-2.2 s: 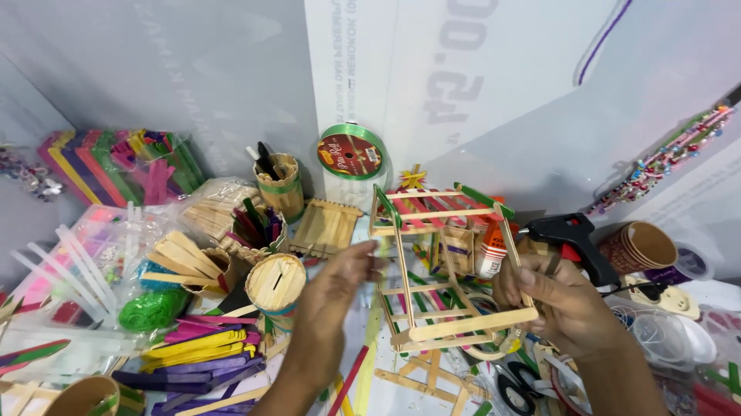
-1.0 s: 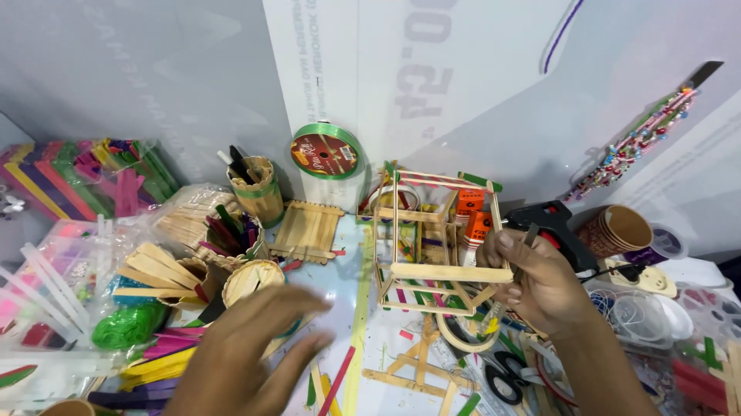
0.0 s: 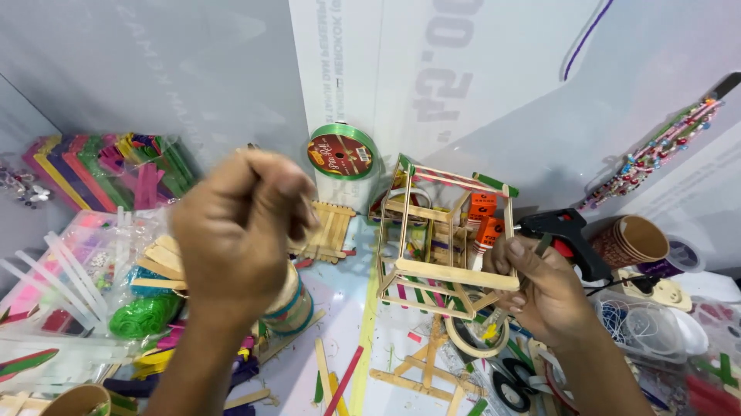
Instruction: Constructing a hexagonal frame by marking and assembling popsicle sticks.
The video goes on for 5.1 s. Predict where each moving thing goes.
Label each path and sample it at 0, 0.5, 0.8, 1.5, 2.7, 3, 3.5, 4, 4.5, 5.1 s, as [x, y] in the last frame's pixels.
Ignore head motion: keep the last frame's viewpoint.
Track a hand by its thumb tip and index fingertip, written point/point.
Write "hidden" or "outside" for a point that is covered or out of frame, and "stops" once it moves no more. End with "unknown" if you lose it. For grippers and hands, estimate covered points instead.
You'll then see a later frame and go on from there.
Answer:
hexagonal popsicle-stick frame: [446, 240] [450, 233] [449, 232] [449, 233] [424, 249] [415, 247] [404, 256] [402, 257] stops
yellow-handled craft knife: [535, 259] [547, 251] [540, 254] [542, 255] [511, 298] [503, 309] [480, 393] [452, 365] [429, 343] [424, 346]
left hand: [290, 166]/[306, 195] [406, 277]/[403, 247] [394, 274]/[398, 261] [330, 296]/[330, 278] [435, 341]/[448, 336] [419, 332]/[432, 329] [415, 341]/[427, 333] [412, 342]/[418, 345] [416, 347]/[415, 358] [414, 348]/[420, 353]
right hand: [510, 245]/[509, 270] [521, 242]/[514, 270] [513, 244]/[507, 268] [517, 243]/[503, 267] [453, 312]/[444, 285] [486, 311]/[480, 325] [448, 363]/[448, 376] [447, 341]/[423, 347] [437, 349]/[432, 366] [429, 352]/[415, 364]

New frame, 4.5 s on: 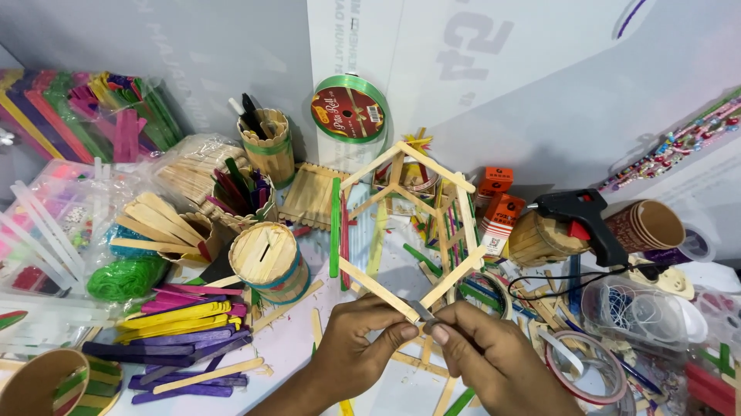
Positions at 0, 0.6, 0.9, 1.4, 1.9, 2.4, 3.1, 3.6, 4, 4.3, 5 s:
hexagonal popsicle-stick frame: [406, 232] [406, 234] [404, 235] [406, 235] [406, 234] [406, 233] [405, 234] [402, 232] [403, 232] [402, 232] [434, 228]
yellow-handled craft knife: [431, 321] [426, 324] [425, 324] [424, 326] [422, 326] [417, 330] [433, 310] [420, 323] [444, 303] [455, 300] [558, 282]
left hand: [418, 326]/[416, 336] [416, 327]/[422, 332] [416, 328]/[422, 334] [418, 328]/[423, 337] [417, 325]/[419, 336] [414, 323]/[418, 335] [408, 332]/[371, 342] [392, 308]/[393, 316] [387, 313]/[381, 292] [407, 327]/[409, 299] [415, 235]/[417, 221]
right hand: [439, 328]/[432, 345] [431, 331]/[414, 342] [428, 331]/[411, 345] [428, 333]/[412, 348] [427, 333]/[410, 347] [421, 336]/[414, 359] [438, 317]/[429, 334] [429, 337]/[410, 334] [449, 312]/[435, 316] [449, 310]/[435, 302] [548, 278]/[533, 262]

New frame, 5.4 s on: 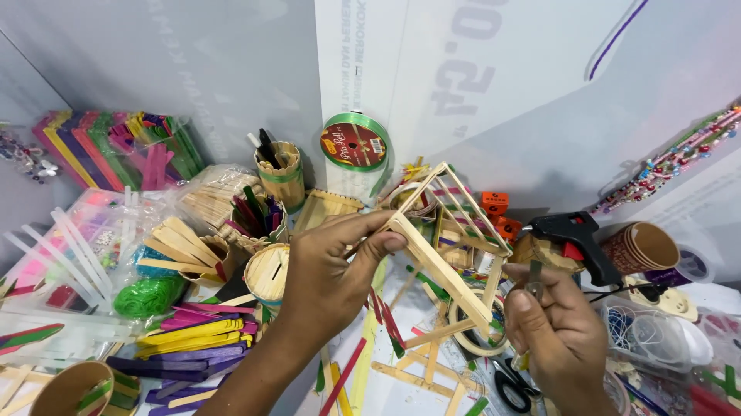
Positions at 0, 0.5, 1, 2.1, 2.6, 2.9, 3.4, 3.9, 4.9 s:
hexagonal popsicle-stick frame: [435, 257] [432, 286] [438, 305] [430, 231] [426, 236] [428, 239] [427, 241] [425, 241] [433, 243]
yellow-handled craft knife: [534, 289] [524, 308] [513, 286] [499, 309] [452, 348] [445, 352] [445, 348] [442, 349] [450, 354]
left hand: [401, 236]/[400, 214] [381, 240]/[394, 244] [391, 289]/[401, 236] [408, 294]/[406, 301] [410, 312]/[406, 331] [408, 309]/[422, 323] [414, 316]/[423, 323] [416, 317]/[422, 322] [419, 320]/[424, 320]
right hand: [516, 295]/[505, 270] [490, 309]/[487, 279] [485, 292]/[473, 267] [505, 317]/[468, 298] [447, 324]/[422, 326] [437, 327]/[416, 332] [437, 328]/[416, 333] [435, 330]/[416, 335] [443, 331]/[416, 338]

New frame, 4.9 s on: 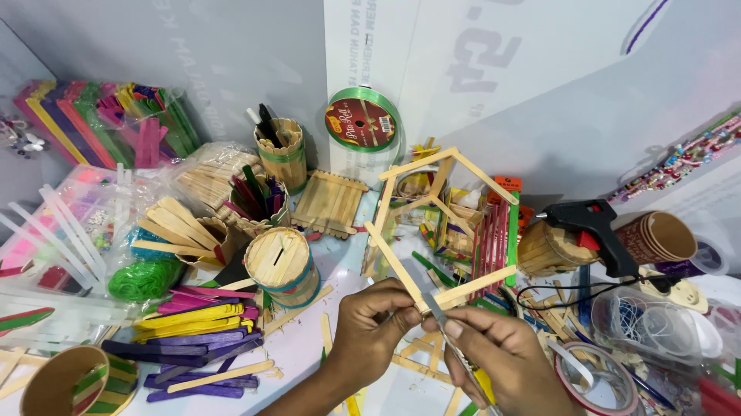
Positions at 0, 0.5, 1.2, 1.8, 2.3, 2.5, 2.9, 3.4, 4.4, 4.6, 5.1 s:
yellow-handled craft knife: [455, 346] [454, 341] [441, 326] [440, 329] [439, 328] [440, 326] [443, 330] [438, 327] [481, 326] [455, 334] [442, 328]
left hand: [424, 310]/[429, 310] [419, 304]/[428, 313] [422, 307]/[431, 313] [414, 299]/[424, 305] stops
right hand: [449, 321]/[420, 328] [450, 328]/[414, 321] [445, 328]/[418, 306] [447, 336]/[418, 313] [442, 328]/[414, 308] [441, 325]/[416, 305] [441, 324]/[416, 304] [440, 327]/[417, 303] [479, 312]/[452, 313] [457, 326]/[429, 331] [444, 324]/[414, 319]

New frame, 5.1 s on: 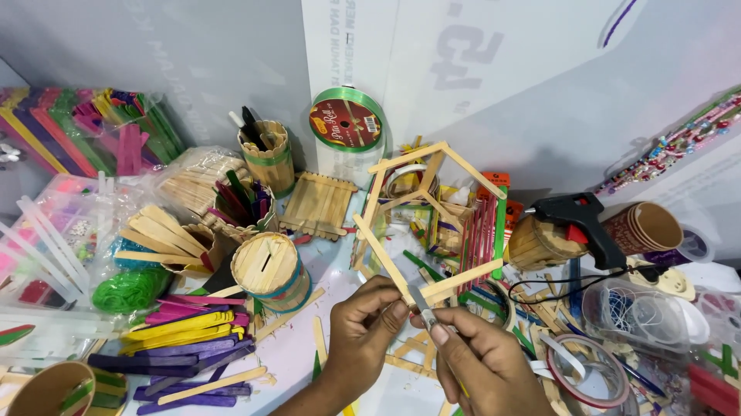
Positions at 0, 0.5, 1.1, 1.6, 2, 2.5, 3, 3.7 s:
yellow-handled craft knife: [434, 328] [431, 324] [431, 324] [437, 322] [432, 323] [427, 323] [414, 329] [448, 302]
left hand: [407, 302]/[417, 314] [413, 303]/[426, 315] [414, 303]/[426, 315] [412, 300]/[424, 305] [411, 299]/[423, 318] [413, 302]/[423, 316] [413, 323]/[423, 320] [407, 299]/[423, 303]
right hand: [435, 325]/[406, 320] [434, 323]/[405, 320] [431, 326]/[402, 320] [439, 324]/[408, 319] [434, 327]/[405, 322] [429, 326]/[401, 320] [417, 337]/[392, 334] [445, 307]/[428, 296]

